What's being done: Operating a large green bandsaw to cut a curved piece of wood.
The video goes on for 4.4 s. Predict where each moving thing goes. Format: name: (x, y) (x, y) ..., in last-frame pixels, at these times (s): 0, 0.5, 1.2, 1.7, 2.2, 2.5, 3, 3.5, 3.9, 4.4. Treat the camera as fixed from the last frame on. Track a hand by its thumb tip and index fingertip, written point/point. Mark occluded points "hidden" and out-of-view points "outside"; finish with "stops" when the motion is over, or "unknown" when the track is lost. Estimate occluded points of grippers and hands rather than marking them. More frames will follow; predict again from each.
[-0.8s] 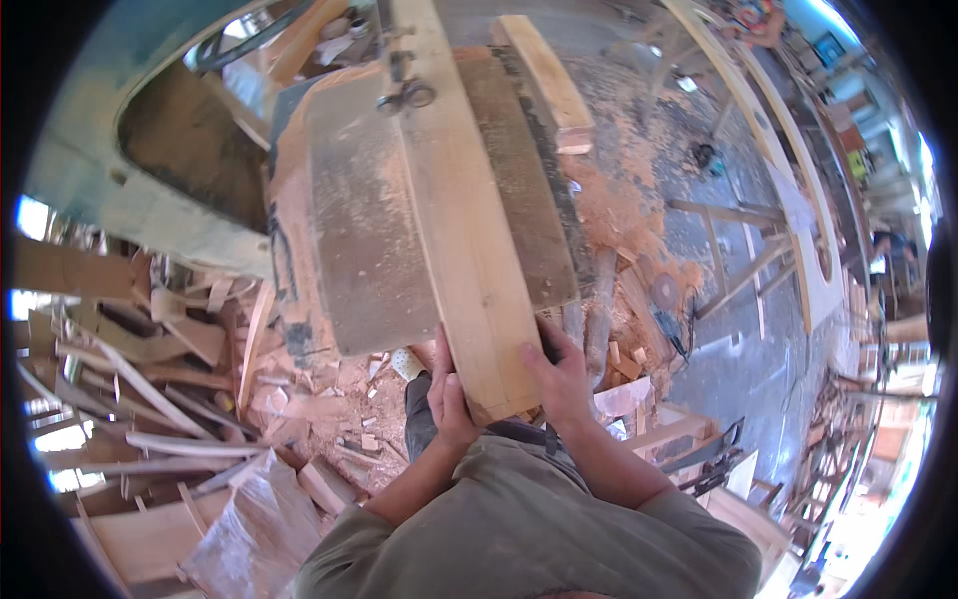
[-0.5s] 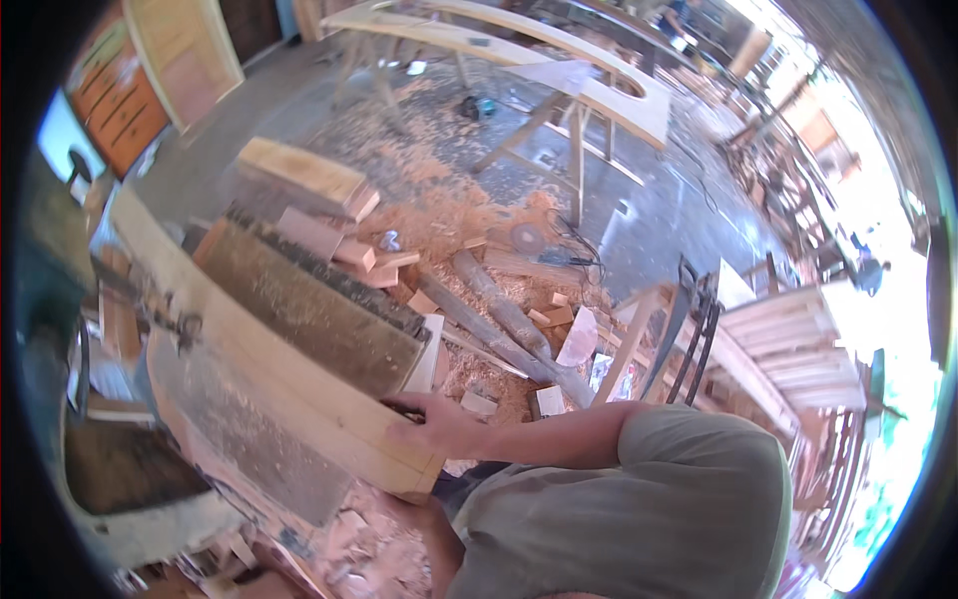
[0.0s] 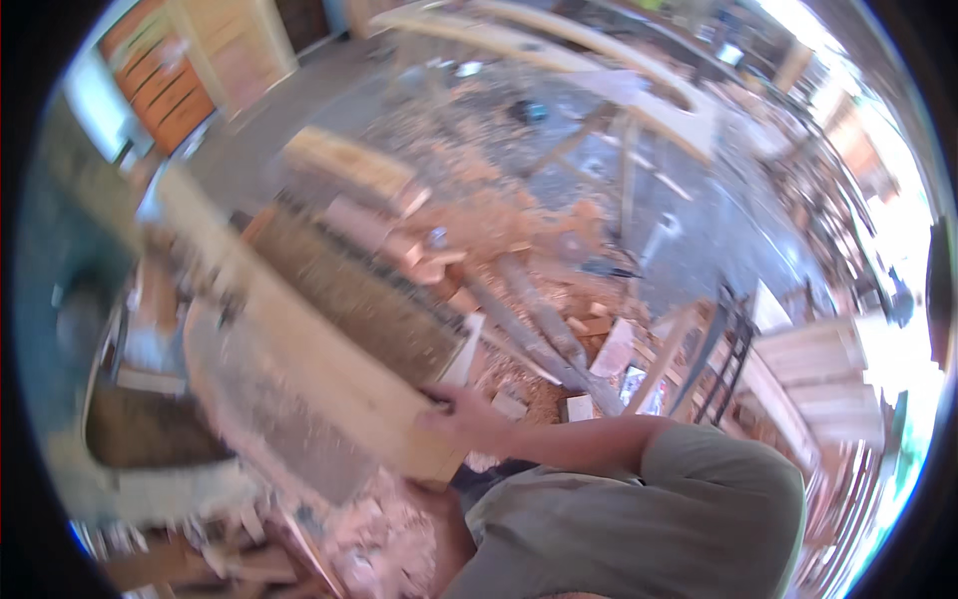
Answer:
long pale wooden plank with pencil lines: (292, 338) (322, 344) (323, 340) (320, 338) (318, 336) (318, 334) (317, 333) (315, 331) (313, 329) (307, 330)
left hand: (424, 473)/(400, 469) (408, 464)/(389, 434) (405, 462)/(382, 430) stops
right hand: (420, 420)/(415, 394) (441, 402)/(434, 376) (440, 399)/(434, 375) (438, 403)/(434, 375) (434, 402)/(429, 375) (429, 401)/(424, 374) (426, 398)/(420, 371) (424, 391)/(420, 368) (420, 386)/(414, 364) (413, 385)/(410, 360)

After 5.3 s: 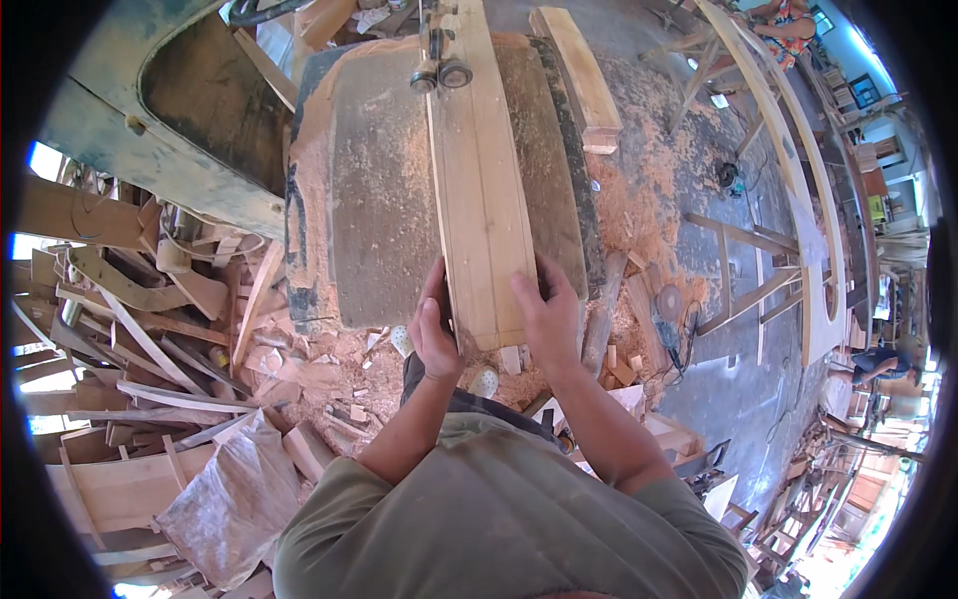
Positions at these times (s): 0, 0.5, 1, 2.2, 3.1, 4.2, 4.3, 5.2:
long pale wooden plank with pencil lines: (476, 157) (477, 155) (475, 150) (476, 143) (478, 138) (475, 129) stops
left hand: (428, 301)/(441, 262) (431, 292)/(441, 255) (433, 288)/(442, 251) (435, 274)/(444, 239) (426, 269)/(443, 253) (423, 251)/(442, 232) (425, 250)/(443, 231) (432, 255)/(447, 232)

